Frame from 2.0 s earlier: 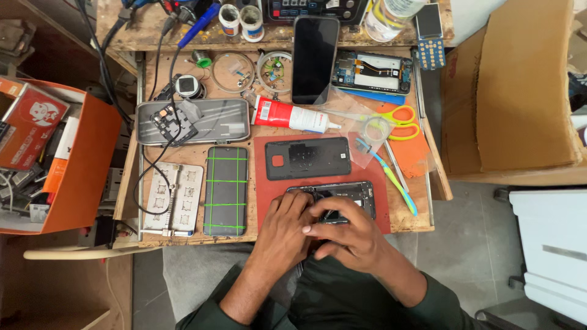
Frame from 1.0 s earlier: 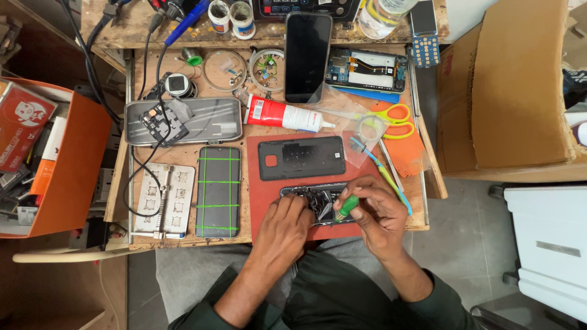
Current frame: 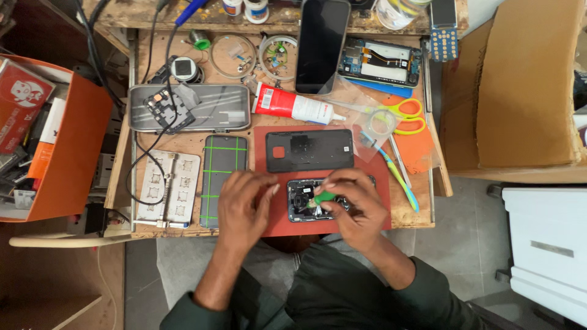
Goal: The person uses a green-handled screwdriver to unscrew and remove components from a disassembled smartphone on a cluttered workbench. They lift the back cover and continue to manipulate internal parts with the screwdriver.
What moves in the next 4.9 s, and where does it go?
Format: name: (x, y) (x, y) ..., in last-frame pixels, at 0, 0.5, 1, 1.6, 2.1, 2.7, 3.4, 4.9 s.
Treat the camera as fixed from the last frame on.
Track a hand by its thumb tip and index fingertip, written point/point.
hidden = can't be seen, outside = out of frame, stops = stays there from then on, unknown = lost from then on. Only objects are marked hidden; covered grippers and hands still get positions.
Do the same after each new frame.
green-handled screwdriver: (320, 199) hidden hidden (293, 219) hidden hidden hidden hidden
left hand: (275, 186)/(272, 180) (293, 231)/(282, 195) (292, 231)/(286, 200) (288, 231)/(286, 200) (292, 229)/(287, 205) (289, 229)/(283, 203) (289, 225)/(284, 208) (287, 218)/(291, 200)
right hand: (323, 201)/(325, 188) (286, 222)/(295, 204) (285, 223)/(284, 204) (277, 234)/(280, 217) (294, 216)/(280, 212) (294, 226)/(286, 213) (304, 224)/(281, 220) (304, 218)/(284, 216)

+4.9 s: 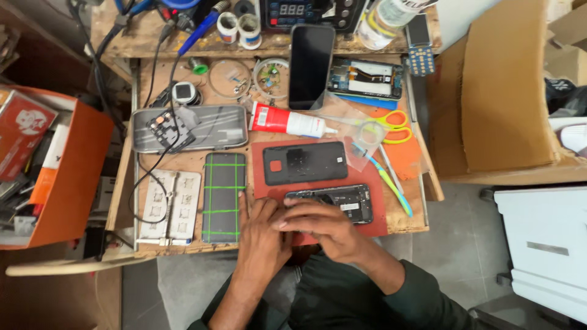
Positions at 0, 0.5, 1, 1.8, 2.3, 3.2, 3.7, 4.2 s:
green-handled screwdriver: hidden hidden (345, 200) (327, 190) (335, 190) (338, 190) (304, 211) hidden
left hand: (288, 229)/(291, 211) (288, 232)/(290, 220) (291, 228)/(293, 220) (285, 225)/(294, 216) (286, 229)/(290, 218) (284, 200)/(286, 194) (293, 242)/(285, 216) (290, 239)/(283, 216)
right hand: (304, 227)/(285, 225) (305, 223)/(282, 220) (349, 200)/(355, 179) (329, 188)/(333, 167) (340, 184)/(344, 162) (341, 187)/(350, 165) (302, 212)/(304, 196) (287, 237)/(277, 239)

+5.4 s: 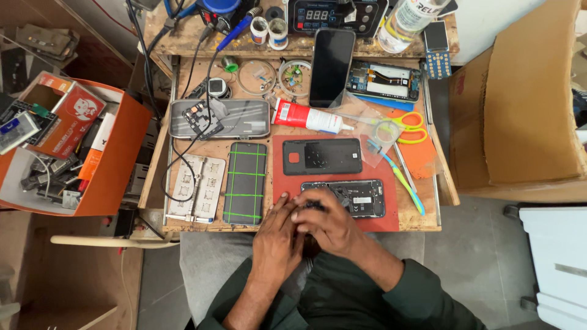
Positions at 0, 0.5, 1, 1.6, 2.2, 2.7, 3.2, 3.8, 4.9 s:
green-handled screwdriver: hidden hidden (308, 217) (308, 215) (308, 214) (308, 214) hidden hidden (330, 206)
left hand: (299, 228)/(298, 208) (302, 227)/(299, 205) (303, 226)/(299, 208) (303, 226)/(299, 206) (302, 222)/(299, 208) (301, 223)/(299, 204) (301, 220)/(302, 210) (305, 221)/(302, 212) (292, 217)/(294, 213)
right hand: (301, 223)/(298, 214) (311, 220)/(295, 217) (321, 217)/(300, 210) (318, 210)/(301, 207) (320, 213)/(299, 206) (319, 214)/(301, 207) (315, 218)/(300, 219) (310, 230)/(305, 213) (323, 210)/(328, 190)

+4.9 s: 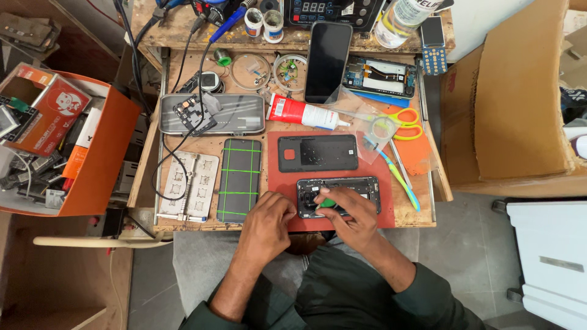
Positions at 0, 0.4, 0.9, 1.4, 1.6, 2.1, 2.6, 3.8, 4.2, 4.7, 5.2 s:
green-handled screwdriver: (326, 204) (321, 208) (314, 213) (314, 213) (313, 214) (312, 214) hidden hidden hidden (312, 217) hidden
left hand: (286, 216)/(288, 211) (288, 201)/(289, 196) (313, 162)/(314, 153) (289, 216)/(297, 197) (301, 221)/(302, 200) (302, 220)/(304, 199) (303, 220)/(305, 203) (300, 213)/(298, 211) (301, 215)/(300, 211) (304, 216)/(303, 213) (298, 225)/(302, 204)
right hand: (318, 208)/(323, 188) (308, 223)/(312, 211) (318, 213)/(315, 207) (321, 219)/(304, 217) (318, 210)/(311, 212) (305, 222)/(304, 206) (327, 214)/(303, 210) (319, 213)/(305, 216) (309, 217)/(307, 210) (310, 231)/(308, 209) (318, 221)/(311, 216)

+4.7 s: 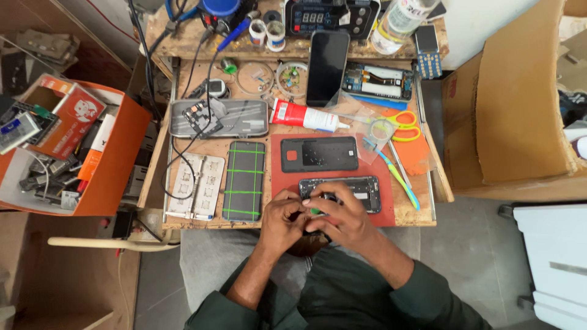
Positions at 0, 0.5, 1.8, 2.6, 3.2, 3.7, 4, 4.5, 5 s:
green-handled screwdriver: (315, 211) hidden (317, 210) hidden hidden (369, 187) (375, 185) (368, 183) (333, 165)
left hand: (307, 213)/(306, 209) (301, 220)/(305, 199) (310, 222)/(309, 205) (312, 219)/(307, 208) (312, 217)/(309, 209) (305, 218)/(311, 213) (307, 165)/(312, 163) (304, 162)/(301, 159) (319, 214)/(304, 178)
right hand: (312, 225)/(311, 203) (320, 216)/(313, 209) (324, 219)/(314, 204) (321, 221)/(311, 211) (321, 210)/(313, 206) (382, 180)/(387, 161) (387, 177)/(393, 160) (377, 177)/(383, 158) (335, 166)/(339, 146)

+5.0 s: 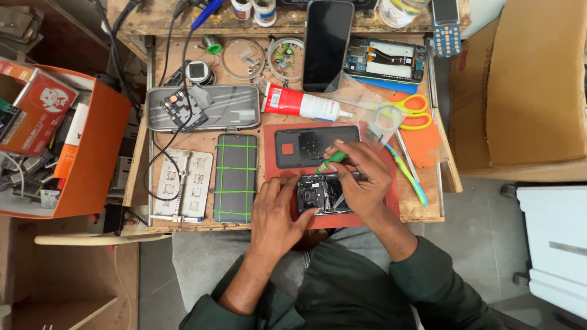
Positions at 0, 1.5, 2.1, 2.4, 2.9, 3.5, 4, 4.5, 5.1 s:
green-handled screwdriver: (330, 161) hidden (302, 175) (303, 175) (305, 176) (308, 176) hidden hidden hidden
left hand: (314, 213)/(298, 174) (313, 212)/(298, 182) (313, 211)/(298, 176) (312, 211)/(298, 181) (312, 203)/(301, 179) (296, 177)/(300, 170) (296, 180)/(302, 171) stops
right hand: (332, 162)/(336, 141) (296, 175)/(305, 166) (306, 176)/(296, 167) (310, 174)/(301, 176) (301, 182)/(303, 176) (307, 178)/(290, 172) (293, 180)/(301, 168) (319, 185)/(302, 182) (315, 187)/(295, 181)

